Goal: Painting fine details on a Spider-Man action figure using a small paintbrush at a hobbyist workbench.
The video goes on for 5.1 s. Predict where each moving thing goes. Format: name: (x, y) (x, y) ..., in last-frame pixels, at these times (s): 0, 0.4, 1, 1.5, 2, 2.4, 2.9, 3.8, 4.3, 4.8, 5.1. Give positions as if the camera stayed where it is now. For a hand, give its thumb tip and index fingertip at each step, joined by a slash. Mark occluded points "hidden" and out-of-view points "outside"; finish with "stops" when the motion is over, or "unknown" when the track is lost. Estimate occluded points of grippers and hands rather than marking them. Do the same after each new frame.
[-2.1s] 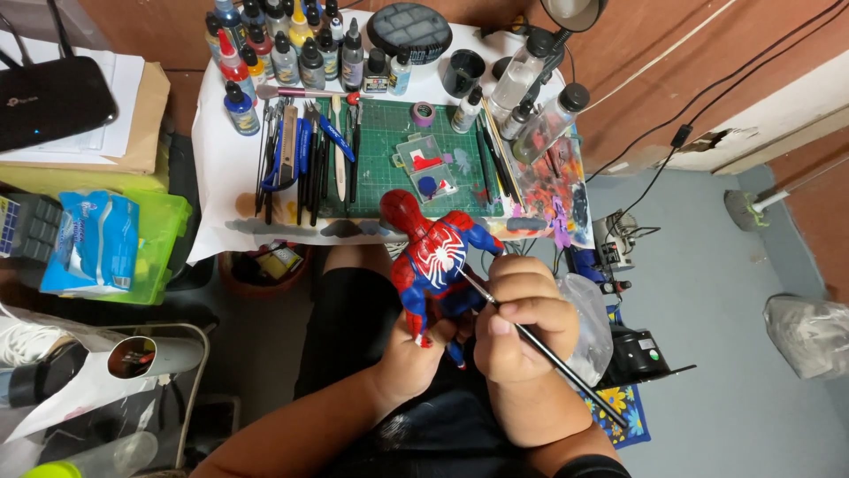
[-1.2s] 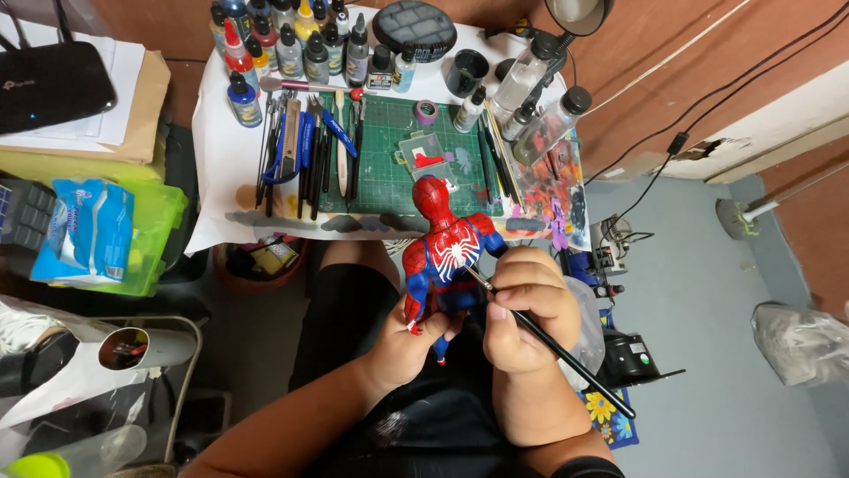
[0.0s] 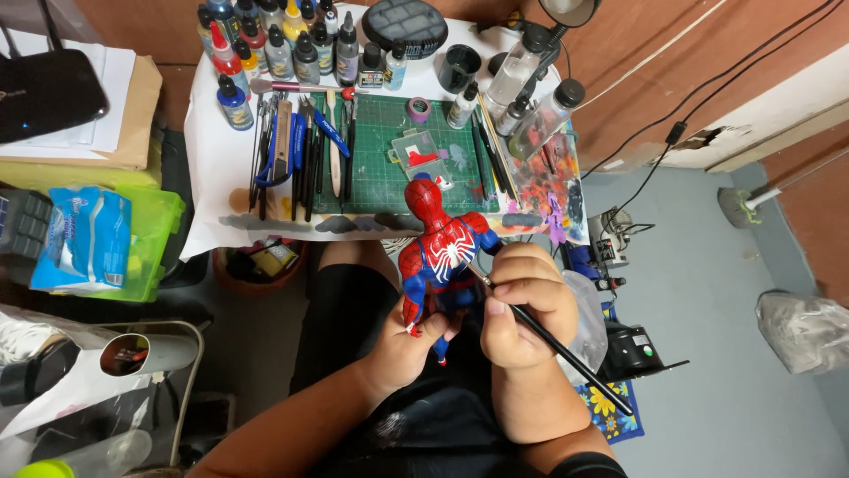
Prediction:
black-handled fine paintbrush: (550, 340) (552, 340) (557, 333) (548, 333) (545, 332) (545, 331) (546, 333) (552, 335) (549, 332) (534, 362) (526, 369)
right hand: (490, 294)/(499, 297) (490, 295)/(499, 298) (497, 293)/(508, 294) (490, 290)/(504, 292) (487, 288)/(501, 290) (487, 288)/(501, 288) (490, 290)/(504, 291) (492, 292)/(503, 293) (488, 288)/(500, 291) (480, 316)/(487, 316) (472, 319)/(477, 316)

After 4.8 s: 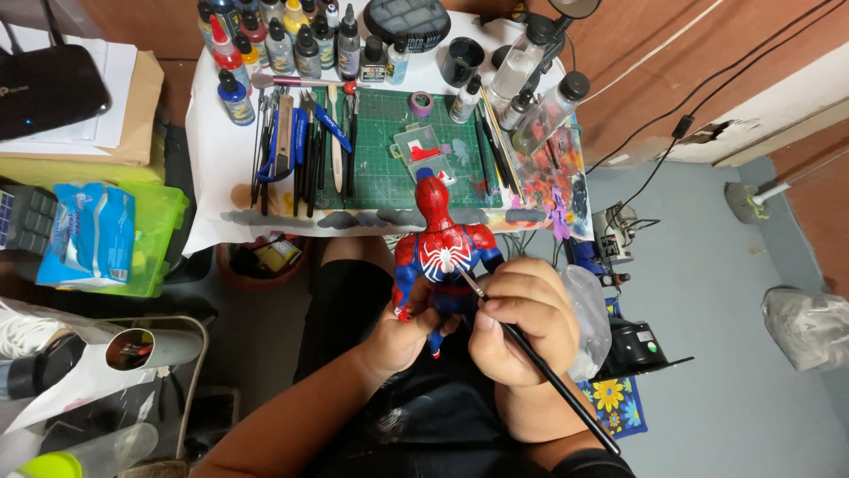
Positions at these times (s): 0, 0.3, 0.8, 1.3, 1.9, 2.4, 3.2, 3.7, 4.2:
Spider-Man action figure: (442, 275) (442, 278) (445, 278) (446, 278) (446, 277) (455, 275) (360, 263) (357, 255) (382, 247)
black-handled fine paintbrush: (535, 357) (527, 364) (526, 362) (527, 362) (536, 358) (569, 327) (493, 150) (470, 150) (563, 174)
left hand: (439, 312)/(450, 295) (440, 314)/(445, 306) (437, 313)/(449, 298) (438, 313)/(453, 294) (440, 316)/(441, 309) (438, 308)/(441, 309) (360, 293)/(345, 295) (358, 283)/(351, 273) (375, 281)/(375, 284)
right hand: (481, 311)/(487, 311) (472, 314)/(478, 311) (468, 307)/(477, 304) (471, 304)/(476, 302) (476, 303)/(482, 302) (514, 298)/(523, 298) (477, 155)/(476, 152) (453, 159)/(455, 156) (527, 181)/(524, 172)

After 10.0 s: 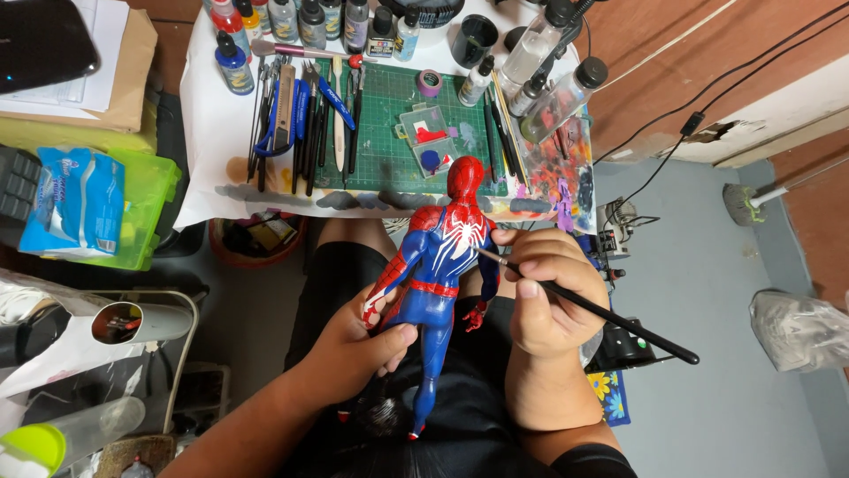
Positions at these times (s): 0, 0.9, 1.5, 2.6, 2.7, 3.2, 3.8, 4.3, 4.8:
Spider-Man action figure: (434, 285) (432, 282) (357, 243) (386, 232) (397, 235) (425, 259) stops
black-handled fine paintbrush: (588, 304) (576, 310) (533, 154) (563, 153) (575, 185) (545, 255) (535, 278) stops
left hand: (417, 329)/(415, 322) (414, 327)/(413, 323) (354, 288)/(351, 283) (376, 274)/(362, 267) (387, 279)/(365, 273) (413, 301)/(406, 305) stops
right hand: (525, 279)/(523, 273) (517, 286)/(516, 277) (511, 154)/(508, 153) (528, 154)/(526, 153) (538, 183)/(534, 178) (501, 243)/(500, 235) (490, 254)/(490, 243) stops

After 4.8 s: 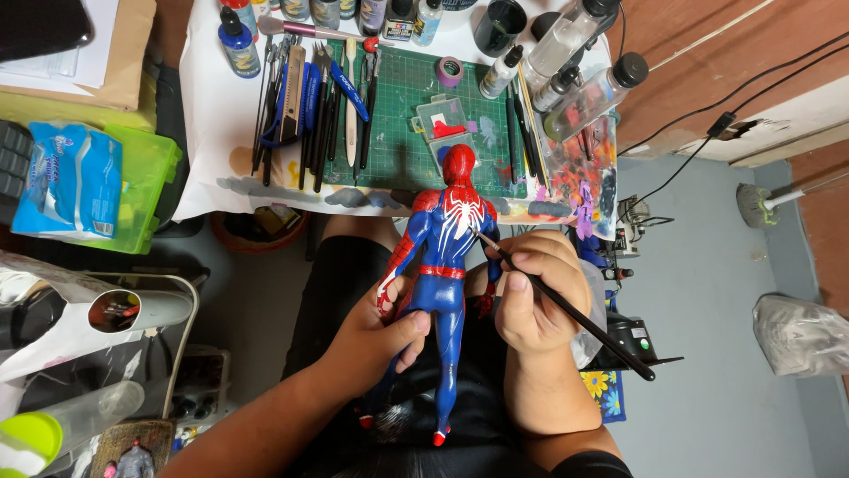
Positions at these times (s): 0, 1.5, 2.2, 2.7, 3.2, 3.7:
Spider-Man action figure: (442, 271) (366, 226) (353, 183) outside outside outside
black-handled fine paintbrush: (564, 305) (619, 277) (623, 307) (607, 323) (607, 311) (608, 310)
left hand: (429, 316)/(424, 318) (362, 268)/(366, 255) (351, 231)/(359, 221) (404, 56)/(386, 15) (444, 21)/outside (449, 21)/outside
right hand: (518, 273)/(517, 260) (589, 260)/(594, 248) (591, 281)/(594, 265) (577, 294)/(580, 281) (584, 291)/(586, 279) (586, 291)/(588, 278)

